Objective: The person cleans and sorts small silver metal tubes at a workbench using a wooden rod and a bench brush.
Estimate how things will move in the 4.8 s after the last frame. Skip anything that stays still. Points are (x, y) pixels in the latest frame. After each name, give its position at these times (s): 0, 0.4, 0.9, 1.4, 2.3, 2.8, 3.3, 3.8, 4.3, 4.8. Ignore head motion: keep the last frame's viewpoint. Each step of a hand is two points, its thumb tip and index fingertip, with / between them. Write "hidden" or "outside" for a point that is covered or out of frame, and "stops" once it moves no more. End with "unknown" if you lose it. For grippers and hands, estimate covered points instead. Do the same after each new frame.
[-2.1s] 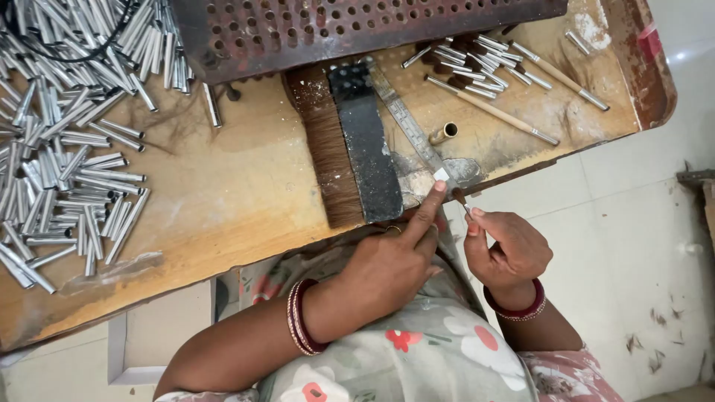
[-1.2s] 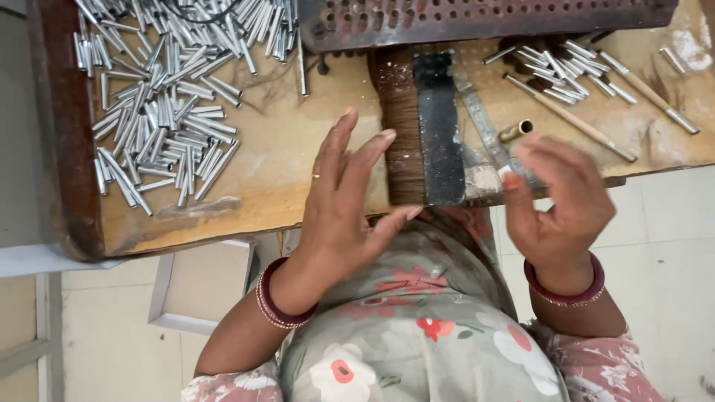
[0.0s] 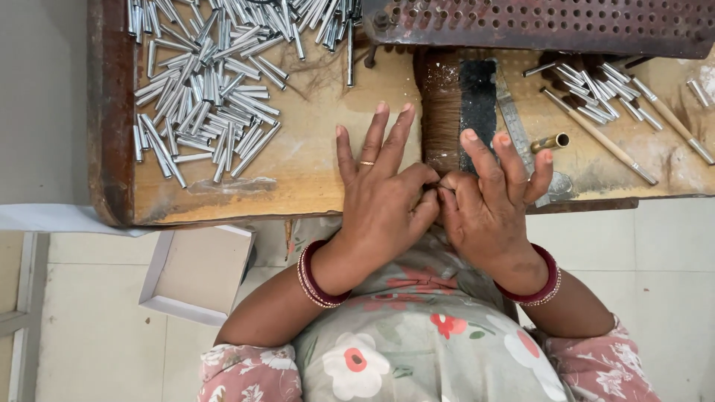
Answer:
short brass tube: (550, 143) (550, 143) (550, 143) (573, 144) (576, 147) (584, 157) (581, 155) (569, 150) stops
tuft of brown bristles: (436, 185) (491, 214) (503, 226) (579, 146) (586, 143) (582, 143) (578, 144) (575, 145) (554, 212) (531, 215)
left hand: (432, 196)/(430, 180) (446, 204)/(438, 172) (502, 229)/(494, 231) (567, 168)/(601, 77) (510, 172)/(533, 89) (455, 197)/(460, 104) (446, 168)/(431, 171) (495, 184)/(485, 167) (552, 208)/(540, 216) (537, 212)/(526, 223)
right hand: (445, 185)/(455, 186) (502, 221)/(516, 212) (493, 243)/(504, 216) (597, 141)/(593, 142) (559, 180)/(638, 119) (551, 156)/(580, 148) (542, 159)/(572, 149) (580, 141)/(587, 148) (582, 224)/(565, 215) (531, 212)/(540, 208)

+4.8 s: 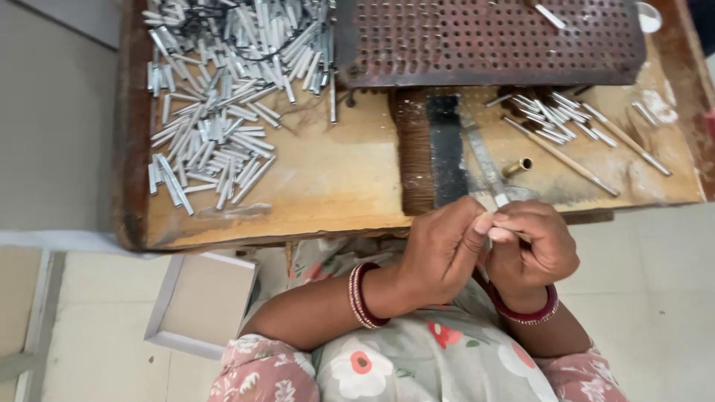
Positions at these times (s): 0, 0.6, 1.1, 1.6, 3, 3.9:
wooden rod with metal tips: (560, 155) (560, 155) (560, 155) (560, 155) (560, 155) (494, 225)
small silver tube: hidden hidden (430, 180) (479, 228) (485, 241) (415, 186)
tuft of brown bristles: (489, 224) (529, 203) (499, 214) (492, 231) hidden hidden
left hand: (490, 220)/(484, 231) (264, 107)/(265, 102) (412, 188)/(419, 174) (460, 230)/(467, 216) (466, 242)/(472, 231) (413, 193)/(411, 182)
right hand: (490, 222)/(499, 219) (541, 204)/(539, 203) (516, 216)/(512, 211) (511, 234)/(501, 225) (494, 272)/(497, 225) (501, 228)/(516, 226)

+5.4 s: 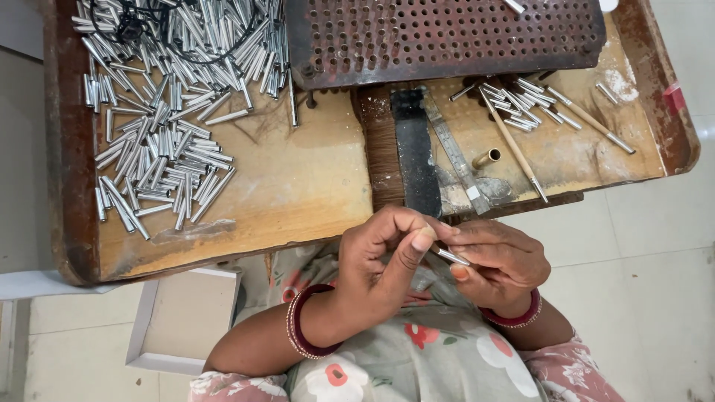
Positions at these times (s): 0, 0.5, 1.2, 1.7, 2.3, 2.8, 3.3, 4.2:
small silver tube: (451, 257) (462, 250) (498, 207) (504, 204) hidden hidden hidden hidden
tuft of brown bristles: hidden (453, 241) (492, 194) (494, 193) hidden hidden hidden hidden
tuft of brown bristles: hidden hidden hidden hidden hidden (386, 187) (429, 190) (522, 148)
left hand: (423, 237)/(430, 239) (460, 262)/(457, 243) (448, 246)/(459, 225) (469, 268)/(461, 241) (357, 214)/(368, 151) (381, 201)/(378, 169) (385, 202)/(380, 186) (464, 153)/(434, 96)
right hand: (453, 266)/(462, 249) (461, 262)/(482, 252) (507, 216)/(507, 207) (513, 210)/(514, 203) (415, 217)/(421, 209) (399, 180)/(410, 185) (441, 190)/(445, 191) (541, 144)/(542, 146)

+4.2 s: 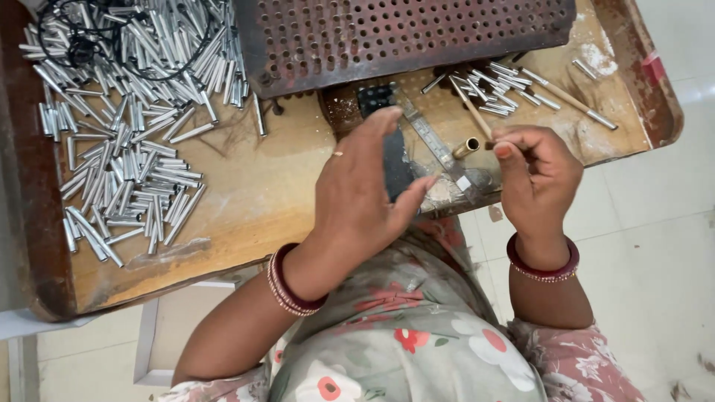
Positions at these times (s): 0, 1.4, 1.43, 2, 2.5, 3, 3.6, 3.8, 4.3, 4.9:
short brass tube: (466, 147) (488, 151) (493, 153) (482, 149) (463, 144) stops
small silver tube: (192, 133) (192, 133) (192, 133) (192, 133) (192, 133) (192, 133) (192, 133) (192, 133) (287, 167) (431, 218)
tuft of brown bristles: (490, 145) hidden hidden hidden hidden (469, 187) (448, 210) (445, 211) (478, 187) (451, 218)
left hand: (423, 161)/(385, 109) (365, 185)/(346, 178) (357, 183)/(339, 175) (336, 170)/(319, 161) (337, 171)/(321, 162) (443, 196)/(436, 168) (444, 210)/(442, 219) (431, 209)/(430, 219) (182, 127)/(185, 119) (410, 223)/(412, 206)
right hand: (508, 140)/(510, 142) (455, 156)/(473, 147) (457, 155)/(477, 146) (451, 152)/(474, 142) (468, 136)/(478, 136) (497, 185)/(490, 176) (444, 226)/(452, 200) (442, 205)/(453, 205) (489, 182)/(492, 179) (475, 220)/(464, 210)

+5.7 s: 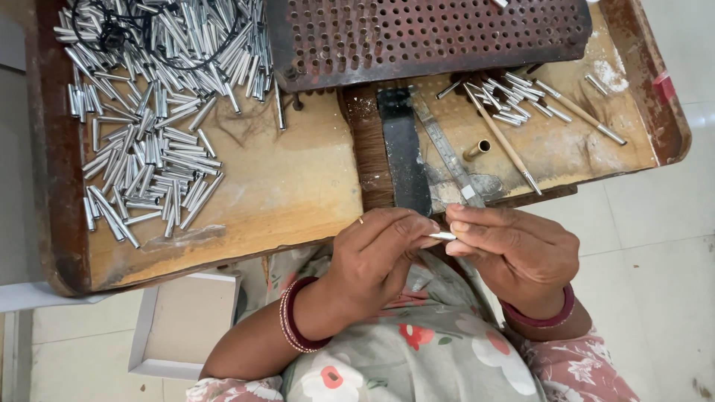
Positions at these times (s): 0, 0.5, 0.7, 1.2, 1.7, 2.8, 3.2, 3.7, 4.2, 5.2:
wooden rod with metal tips: (502, 138) (502, 138) (502, 138) (502, 138) (503, 132) (517, 142) (503, 159) stops
small silver tube: (442, 236) (432, 235) (437, 238) (455, 206) (377, 194) (406, 207) (435, 241) (423, 245) (430, 237) (485, 207)
tuft of brown bristles: (458, 230) (455, 235) hidden hidden hidden hidden hidden hidden hidden (477, 192)
left hand: (414, 240)/(426, 222) (421, 237)/(418, 225) (424, 241)/(422, 230) (334, 184)/(337, 156) (375, 200)/(372, 193) (397, 211)/(401, 199) (414, 239)/(418, 228) (397, 224)/(402, 228) (405, 216)/(410, 218) (461, 256)/(449, 234)
right hand: (447, 237)/(463, 217) (476, 288)/(498, 209) (469, 321)/(479, 217) (479, 215)/(482, 207) (503, 139)/(521, 134) (484, 173)/(494, 151) (434, 248)/(442, 229) (426, 251)/(436, 241) (433, 247)/(439, 234) (492, 215)/(493, 206)

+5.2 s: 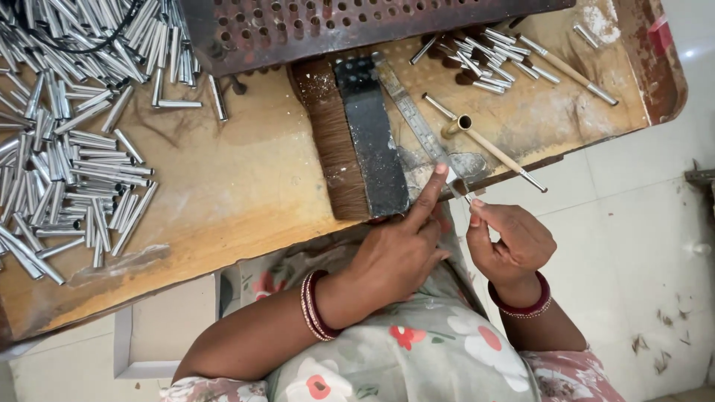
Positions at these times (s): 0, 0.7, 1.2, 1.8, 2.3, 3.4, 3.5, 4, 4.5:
short brass tube: (457, 126) (457, 126) (457, 126) (457, 126) (457, 126) (457, 126) (457, 126) (470, 129) (479, 127)
small silver tube: (469, 201) (529, 110) hidden hidden hidden hidden hidden hidden hidden
tuft of brown bristles: (460, 186) (511, 96) hidden hidden hidden hidden hidden hidden hidden
tuft of brown bristles: hidden hidden hidden (335, 199) (335, 194) (399, 248) (399, 246) (484, 130) (487, 129)
left hand: (445, 258)/(431, 234) (411, 269)/(405, 254) (376, 237)/(331, 162) (299, 210)/(273, 169) (327, 219)/(321, 188) (393, 258)/(389, 259) (398, 259)/(397, 258) (470, 174)/(480, 75) (458, 144)/(495, 60)
right hand: (478, 211)/(478, 203) (533, 126)/(544, 108) (393, 230)/(398, 201) (347, 204)/(351, 193) (345, 194)/(358, 191) (395, 264)/(399, 227) (405, 257)/(411, 234) (499, 117)/(498, 119) (477, 144)/(486, 122)

